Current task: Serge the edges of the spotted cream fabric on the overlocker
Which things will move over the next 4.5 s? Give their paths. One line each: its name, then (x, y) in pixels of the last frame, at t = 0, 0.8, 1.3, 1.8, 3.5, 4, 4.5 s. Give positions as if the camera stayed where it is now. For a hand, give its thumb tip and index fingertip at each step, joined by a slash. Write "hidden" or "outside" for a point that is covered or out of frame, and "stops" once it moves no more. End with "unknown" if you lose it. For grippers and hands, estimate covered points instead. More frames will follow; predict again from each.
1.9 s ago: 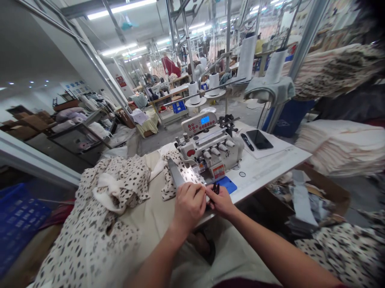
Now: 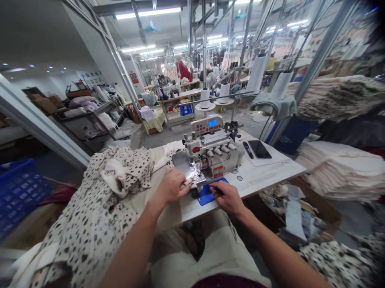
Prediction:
spotted cream fabric strip: (171, 165) (204, 214) (242, 232) outside hidden hidden hidden
spotted cream fabric strip: hidden hidden hidden hidden hidden (136, 175) (142, 182)
left hand: (189, 186)/(184, 186) (193, 237)/(190, 230) (168, 210)/(171, 212) outside (228, 246)/(225, 234) (134, 184)/(142, 172) (153, 178)/(153, 180)
right hand: (213, 191)/(209, 187) (228, 194)/(223, 191) unknown

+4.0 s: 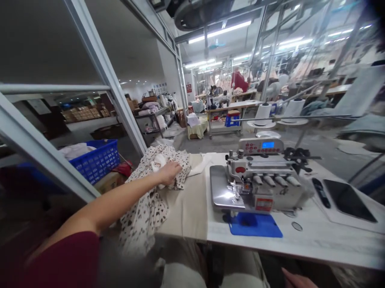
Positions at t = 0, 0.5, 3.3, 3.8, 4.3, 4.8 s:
spotted cream fabric strip: (176, 172) (179, 180) (188, 214) (188, 214) (188, 214) (163, 211)
left hand: (173, 179)/(181, 171) (190, 180)/(189, 182) (157, 181)/(156, 182) (146, 167)/(143, 165) (154, 159)/(159, 153) (150, 197)/(161, 190)

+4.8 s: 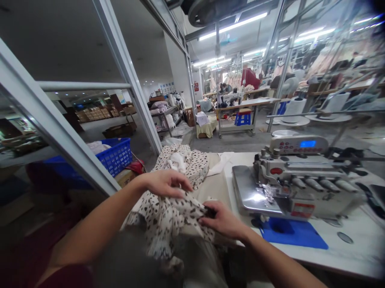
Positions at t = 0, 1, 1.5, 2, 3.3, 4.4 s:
black thread snips: (210, 212) (268, 239) hidden hidden (267, 218) hidden
spotted cream fabric strip: (186, 212) (202, 205) (202, 205) (202, 205) (224, 221) (209, 224)
left hand: (183, 197)/(192, 190) (257, 254)/(257, 257) unknown
right hand: (201, 220)/(203, 219) (255, 243)/(245, 239) unknown

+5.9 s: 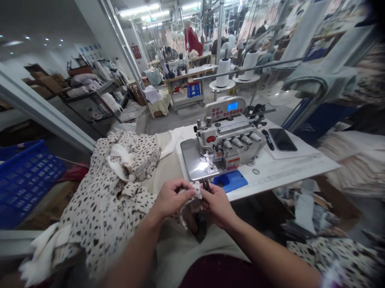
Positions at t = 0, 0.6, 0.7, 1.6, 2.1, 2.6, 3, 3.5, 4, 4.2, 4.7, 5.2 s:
black thread snips: (206, 186) (213, 185) (212, 183) (218, 182) (221, 179) (223, 179) (223, 171) (222, 167) (221, 166) (221, 166) (221, 164) (219, 161)
spotted cream fabric strip: (183, 197) (191, 199) (191, 200) (193, 202) (196, 197) (179, 195) (177, 197) (173, 197) (173, 196) (173, 196) (174, 194) (175, 193)
left hand: (195, 191)/(192, 190) (201, 186)/(200, 177) (201, 185)/(200, 178) (205, 182)/(200, 181) (209, 170)/(205, 170) (213, 177)/(216, 173) (213, 179)/(215, 171) (212, 179)/(214, 175) (209, 179)/(214, 175) (209, 179)/(214, 175) (211, 182)/(215, 171) (209, 181)/(214, 168)
right hand: (197, 188)/(196, 190) (205, 186)/(202, 189) (205, 186)/(203, 189) (208, 186)/(208, 188) (213, 175)/(212, 181) (217, 175)/(215, 180) (226, 169)/(227, 178) (222, 170)/(225, 176) (221, 170)/(224, 175) (221, 170)/(224, 175) (222, 169)/(224, 174) (218, 165)/(222, 171)

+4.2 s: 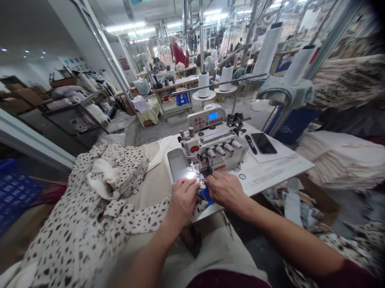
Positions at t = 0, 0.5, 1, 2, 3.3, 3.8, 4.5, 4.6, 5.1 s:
black thread snips: (208, 175) (208, 174) (206, 171) (217, 182) (217, 181) (219, 182) (215, 194) (215, 193) (217, 198)
spotted cream fabric strip: (158, 214) (159, 212) (160, 210) (161, 211) (164, 205) (173, 200) (158, 213) (157, 218) (180, 217)
left hand: (196, 191)/(201, 185) (198, 193)/(202, 182) (196, 192)/(201, 178) (199, 184)/(201, 184) (200, 184)/(202, 182) (192, 172)/(194, 173) (188, 187)/(191, 185) (197, 191)/(200, 189) (183, 195)/(192, 189)
right hand: (207, 180)/(211, 184) (208, 179)/(212, 184) (205, 175)/(209, 180) (218, 176)/(213, 184) (215, 179)/(211, 184) (218, 179)/(213, 185) (209, 201)/(206, 190) (209, 202)/(206, 190) (211, 202)/(208, 195)

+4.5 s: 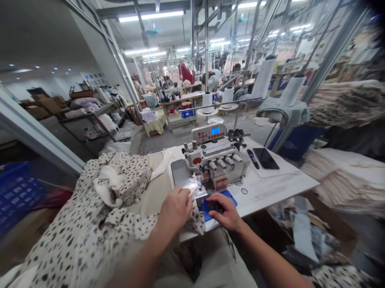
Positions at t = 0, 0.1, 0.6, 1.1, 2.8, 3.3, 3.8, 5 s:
black thread snips: (215, 206) (215, 206) (218, 211) (195, 215) (139, 235) (232, 192) (258, 181) (242, 195)
spotted cream fabric strip: (159, 222) (158, 226) (180, 228) (148, 224) (156, 235) (156, 235) (156, 235) (153, 229)
spotted cream fabric strip: hidden hidden hidden hidden outside (194, 229) (234, 202) (240, 193)
left hand: (190, 197)/(193, 195) (198, 202)/(201, 201) (185, 205)/(194, 199) (114, 232)/(123, 229) (105, 279)/(126, 268) (175, 258)/(175, 230) unknown
right hand: (210, 213)/(208, 202) (210, 215)/(207, 202) (212, 215)/(209, 208) (197, 217)/(192, 216) (127, 256)/(129, 221) (221, 200)/(226, 199) (260, 185)/(258, 171) (228, 198)/(228, 196)

